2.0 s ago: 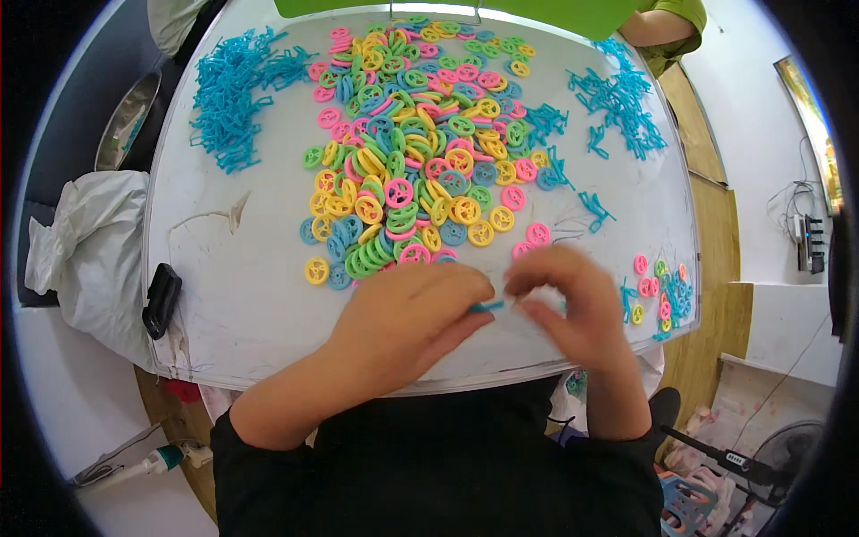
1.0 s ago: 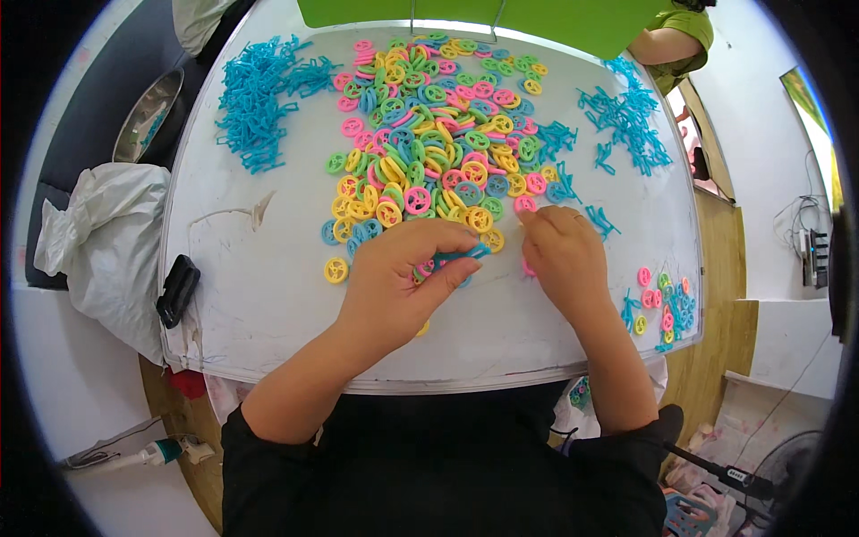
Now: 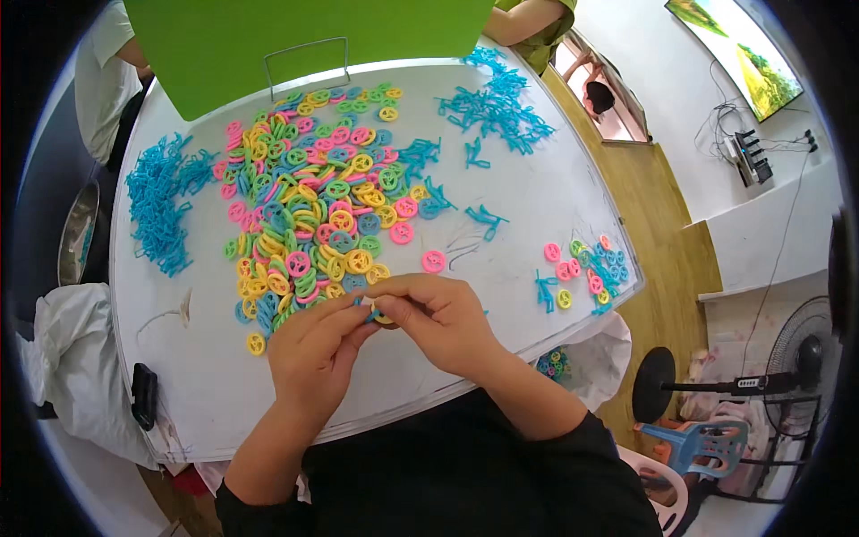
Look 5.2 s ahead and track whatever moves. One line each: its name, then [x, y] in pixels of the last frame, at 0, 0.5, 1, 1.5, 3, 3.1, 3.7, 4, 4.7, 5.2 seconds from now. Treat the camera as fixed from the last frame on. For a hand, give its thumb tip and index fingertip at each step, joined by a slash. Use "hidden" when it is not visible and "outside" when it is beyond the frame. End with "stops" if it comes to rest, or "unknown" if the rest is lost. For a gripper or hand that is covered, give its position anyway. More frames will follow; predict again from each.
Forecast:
blue plastic bicycle frame: [365, 309] [370, 320] [383, 327] [408, 387] [374, 312] [373, 313] [380, 315] [373, 319] [401, 335] hidden
yellow plastic wheel: [384, 315] [395, 308] [402, 317] [411, 368] [398, 323] [395, 321] [384, 334] [380, 339] hidden hidden
yellow plastic wheel: [378, 274] [378, 274] [378, 274] [378, 274] [385, 289] [386, 288] [388, 292] [385, 296] [408, 334] hidden
left hand: [370, 326]/[360, 305] [381, 331]/[358, 289] [390, 342]/[369, 309] [400, 394]/[407, 395] [366, 316]/[367, 294] [365, 317]/[367, 296] [369, 320]/[364, 308] [365, 321]/[362, 306] [389, 345]/[384, 322] [266, 293]/[284, 289]
right hand: [380, 303]/[374, 294] [406, 327]/[383, 289] [404, 312]/[392, 293] [420, 344]/[405, 354] [390, 280]/[390, 283] [391, 279]/[391, 283] [393, 288]/[382, 261] [391, 317]/[380, 272] [419, 330]/[409, 312] [578, 368]/[585, 358]

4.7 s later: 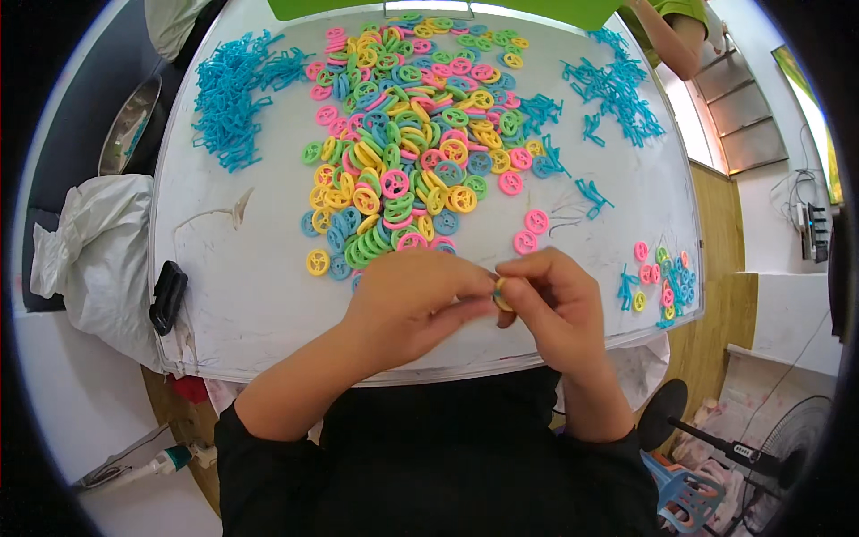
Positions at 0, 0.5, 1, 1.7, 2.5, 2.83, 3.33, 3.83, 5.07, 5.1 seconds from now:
blue plastic bicycle frame: [592, 197] [592, 197] [592, 197] [588, 206] [501, 310] [492, 286] [471, 302] [467, 276] stops
pink plastic wheel: [536, 220] [536, 220] [536, 220] [536, 220] [536, 220] [536, 220] [536, 220] [550, 216] [496, 253] [495, 255]
left hand: [478, 300]/[483, 274] [364, 206]/[385, 207] [370, 210]/[383, 201] [387, 216]/[396, 208] [483, 323]/[487, 296] [473, 297]/[474, 268] [473, 310]/[479, 292] [464, 275]/[473, 258] stops
right hand: [514, 293]/[508, 270] [614, 374]/[622, 366] [578, 270]/[575, 252] [599, 212]/[602, 193] [509, 313]/[504, 293] [505, 297]/[503, 282] [550, 263]/[545, 240] [548, 228]/[549, 208] [503, 249]/[498, 227] [503, 253]/[500, 227]

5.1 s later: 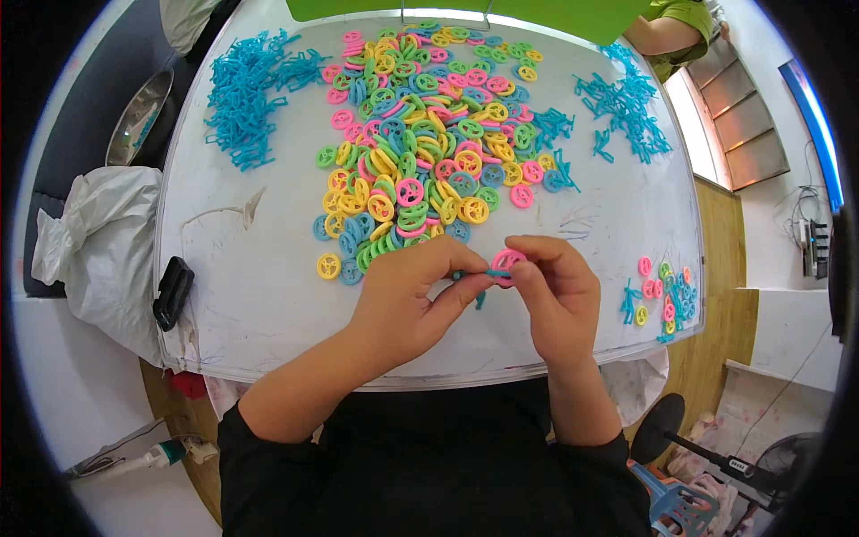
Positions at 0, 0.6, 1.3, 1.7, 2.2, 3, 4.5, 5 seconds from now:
blue plastic bicycle frame: [482, 282] [481, 288] [495, 304] [478, 278] [474, 268] [492, 269] [494, 297] hidden
pink plastic wheel: [507, 267] [509, 281] [487, 329] [464, 311] [458, 308] [471, 311] [474, 329] hidden
pink plastic wheel: [532, 172] [532, 172] [532, 172] [532, 172] [575, 217] [516, 270] [517, 295] hidden
left hand: [480, 285]/[481, 267] [482, 282]/[479, 270] [496, 308]/[496, 264] [475, 289]/[481, 263] [478, 282]/[480, 257] [485, 288]/[489, 262] [492, 318]/[494, 275] [466, 278]/[467, 241]
right hand: [514, 265]/[511, 239] [513, 290]/[504, 250] [506, 329]/[505, 313] [555, 186]/[547, 161] [571, 225]/[566, 213] [524, 262]/[513, 262] [518, 300]/[513, 268] [618, 390]/[623, 380]

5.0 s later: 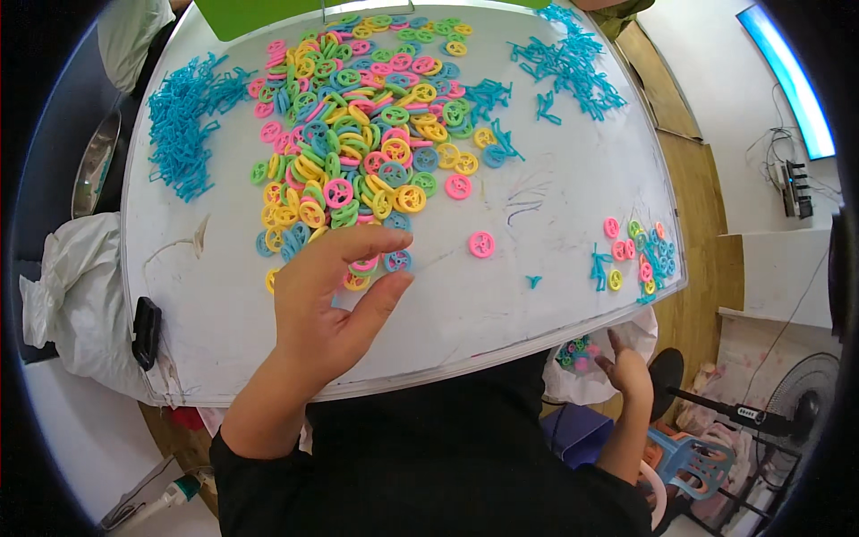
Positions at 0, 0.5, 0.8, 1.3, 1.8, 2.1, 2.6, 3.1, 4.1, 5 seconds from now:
blue plastic bicycle frame: [506, 141] [506, 148] [507, 152] [455, 294] [434, 295] [422, 279] [413, 268] [432, 270] [417, 279] [430, 281]
yellow plastic wheel: [466, 162] [466, 162] [466, 162] [466, 162] [466, 162] [470, 164] [476, 239] [455, 247] [443, 261] [427, 307]
left hand: [402, 273]/[394, 235] [388, 259]/[389, 242] [381, 259]/[388, 244] [437, 312]/[441, 270] [435, 306]/[437, 280] [421, 282]/[427, 263] [416, 268]/[419, 247] [422, 279]/[424, 258] [419, 276]/[416, 263] [447, 298]/[438, 250]
right hand: [606, 357]/[610, 346] [535, 167]/[520, 139] [519, 176]/[504, 157] [487, 302]/[478, 286] [474, 263]/[468, 238] [474, 172]/[474, 149] [483, 226]/[485, 214] [456, 234]/[445, 233] [444, 280]/[433, 237] [458, 292]/[454, 280]

